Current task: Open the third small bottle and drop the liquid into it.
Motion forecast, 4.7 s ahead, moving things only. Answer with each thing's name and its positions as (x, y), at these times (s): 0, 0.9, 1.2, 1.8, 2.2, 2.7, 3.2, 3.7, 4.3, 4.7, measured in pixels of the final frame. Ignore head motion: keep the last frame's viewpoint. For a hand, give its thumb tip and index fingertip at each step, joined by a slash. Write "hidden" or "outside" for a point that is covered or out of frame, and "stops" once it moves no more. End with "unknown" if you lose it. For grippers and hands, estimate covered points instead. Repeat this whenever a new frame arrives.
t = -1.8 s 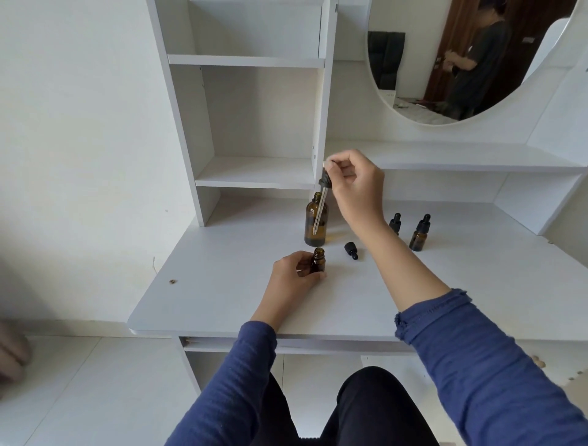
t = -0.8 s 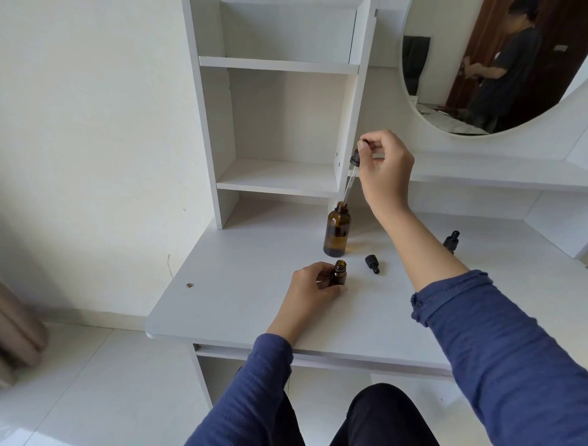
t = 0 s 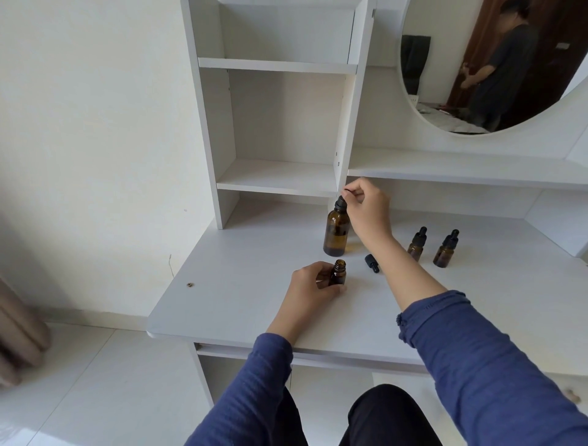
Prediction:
large glass dropper with black cap: (341, 204) (345, 191) (360, 163) (360, 205) (354, 217) (359, 181) (364, 162) (358, 158) (354, 161) (341, 202)
right hand: (347, 192)/(343, 194) (354, 177)/(347, 176) (371, 147)/(366, 144) (368, 185)/(360, 183) (361, 199)/(356, 202) (371, 164)/(366, 163) (380, 146)/(375, 144) (372, 140)/(366, 140) (367, 144)/(362, 144) (346, 190)/(340, 187)

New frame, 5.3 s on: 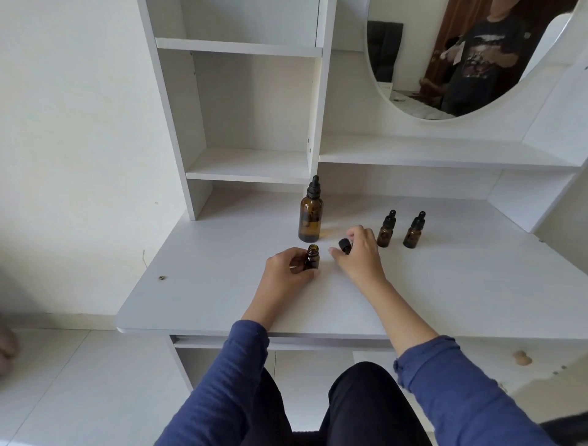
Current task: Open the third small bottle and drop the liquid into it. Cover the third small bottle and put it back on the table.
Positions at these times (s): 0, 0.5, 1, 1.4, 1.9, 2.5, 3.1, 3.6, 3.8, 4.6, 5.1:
small amber bottle: (311, 258) (311, 258) (311, 258) (312, 259) (311, 260) (311, 259) (319, 260) (356, 160) (340, 141) (327, 139) (327, 139)
small black dropper cap: (345, 246) (352, 236) (341, 231) (316, 239) (315, 242) (314, 244) (329, 239) (369, 138) (349, 119) (329, 118) (329, 118)
left hand: (315, 269)/(313, 255) (316, 269)/(314, 255) (317, 269)/(314, 255) (315, 270)/(315, 258) (316, 269)/(316, 259) (317, 268)/(313, 257) (319, 270)/(312, 249) (295, 240)/(286, 224) (291, 232)/(282, 216) stops
right hand: (333, 249)/(347, 237) (350, 235)/(350, 231) (331, 237)/(327, 233) (310, 248)/(308, 237) (312, 250)/(310, 235) (316, 249)/(312, 234) (325, 242)/(327, 233) (366, 142)/(370, 136) (347, 123)/(352, 116) (367, 153)/(372, 139) (376, 232)/(386, 222)

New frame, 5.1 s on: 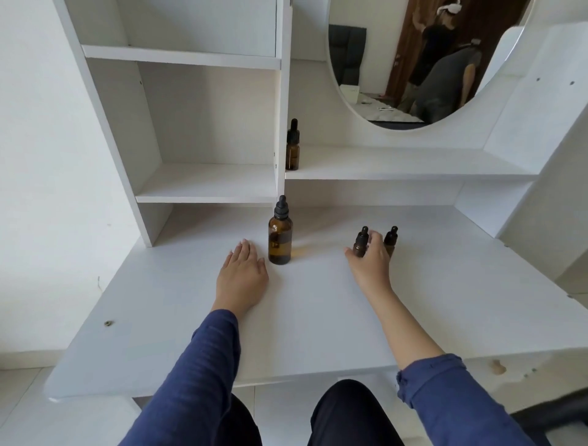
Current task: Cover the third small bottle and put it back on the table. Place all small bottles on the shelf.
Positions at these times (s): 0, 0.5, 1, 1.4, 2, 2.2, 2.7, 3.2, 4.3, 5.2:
small amber dropper bottle: (361, 242) (358, 186) (316, 146) (306, 143) stops
small amber dropper bottle: (390, 241) (390, 241) (390, 241) (390, 241) (390, 241) (390, 241) (388, 240) (352, 147) (321, 146) (321, 146)
left hand: (260, 256)/(249, 238) (260, 255)/(248, 236) (259, 254)/(248, 236) (259, 254)/(248, 235) (260, 255)/(249, 237) (261, 256)/(249, 237) (260, 255)/(250, 237) (258, 254)/(249, 236) (287, 250)/(269, 227) (284, 257)/(279, 234)
right hand: (349, 249)/(359, 238) (343, 194)/(347, 190) (308, 158)/(316, 155) (300, 160)/(307, 150) (387, 183)/(399, 170) (382, 222)/(412, 211) (378, 251)/(384, 246) (338, 162)/(347, 155) (292, 202)/(295, 181) (276, 211)/(282, 196)

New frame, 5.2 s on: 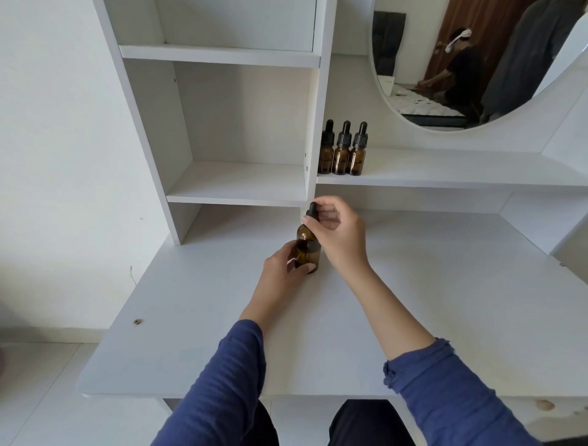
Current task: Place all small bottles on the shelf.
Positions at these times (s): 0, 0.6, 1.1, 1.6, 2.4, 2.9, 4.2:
left hand: (310, 264)/(306, 240) (311, 265)/(307, 241) (310, 265)/(306, 240) (310, 266)/(305, 241) (311, 266)/(305, 242) (313, 265)/(308, 249) (290, 267)/(283, 247)
right hand: (305, 217)/(312, 202) (320, 220)/(319, 202) (311, 214)/(310, 205) (306, 225)/(311, 213) (301, 223)/(311, 216) (299, 224)/(311, 216) (298, 236)/(315, 215)

